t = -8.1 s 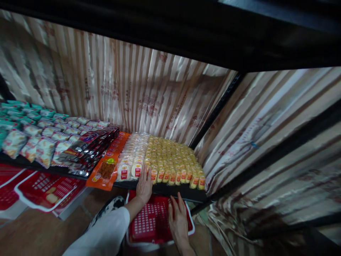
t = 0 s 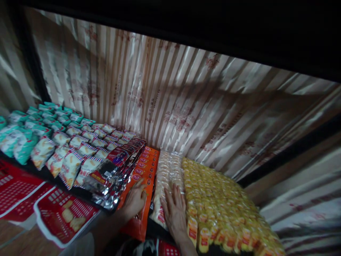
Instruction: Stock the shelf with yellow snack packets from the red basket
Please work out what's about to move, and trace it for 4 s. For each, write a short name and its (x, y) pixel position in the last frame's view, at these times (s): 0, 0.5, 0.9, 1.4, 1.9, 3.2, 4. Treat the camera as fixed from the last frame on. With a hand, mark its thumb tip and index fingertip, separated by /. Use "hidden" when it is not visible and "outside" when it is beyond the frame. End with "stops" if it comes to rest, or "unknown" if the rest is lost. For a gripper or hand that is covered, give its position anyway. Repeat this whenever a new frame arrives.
stack of orange snack packets: (141, 188) (137, 183) (143, 174) (144, 175) (143, 172) (137, 182) (112, 194)
left hand: (143, 191)/(148, 187) (142, 203)/(145, 188) (142, 206)/(146, 189) (143, 204)/(145, 197) (142, 205)/(149, 189) (143, 204)/(144, 185) (120, 250)/(131, 233)
right hand: (163, 201)/(165, 189) (150, 182)/(149, 171) (138, 170)/(140, 161) (138, 167)/(141, 161) (140, 168)/(141, 161) (141, 181)/(139, 174) outside

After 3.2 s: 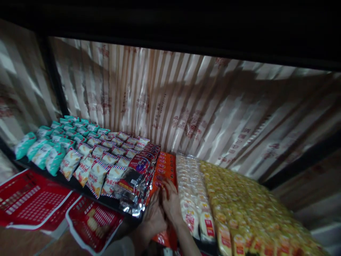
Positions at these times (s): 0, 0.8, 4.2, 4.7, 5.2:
stack of orange snack packets: (165, 191) (155, 198) (136, 178) stops
stack of dark red foil snack packets: (140, 176) (140, 176) (136, 166) (136, 166) (136, 164)
left hand: (169, 212)/(166, 192) outside/(166, 243) (135, 190)/(140, 177) (136, 188)/(140, 176) (135, 194)/(137, 175)
right hand: (164, 189)/(161, 182) outside unknown

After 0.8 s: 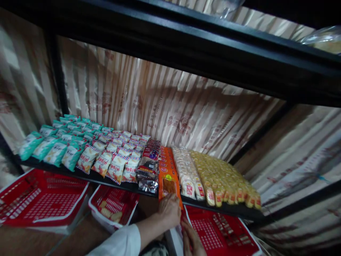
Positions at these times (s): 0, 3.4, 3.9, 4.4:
stack of orange snack packets: (168, 176) (156, 163) stops
stack of dark red foil snack packets: (150, 165) (149, 156) stops
left hand: (179, 210)/(180, 202) (154, 172)/(154, 164) (154, 171)/(154, 163) (156, 174)/(153, 161)

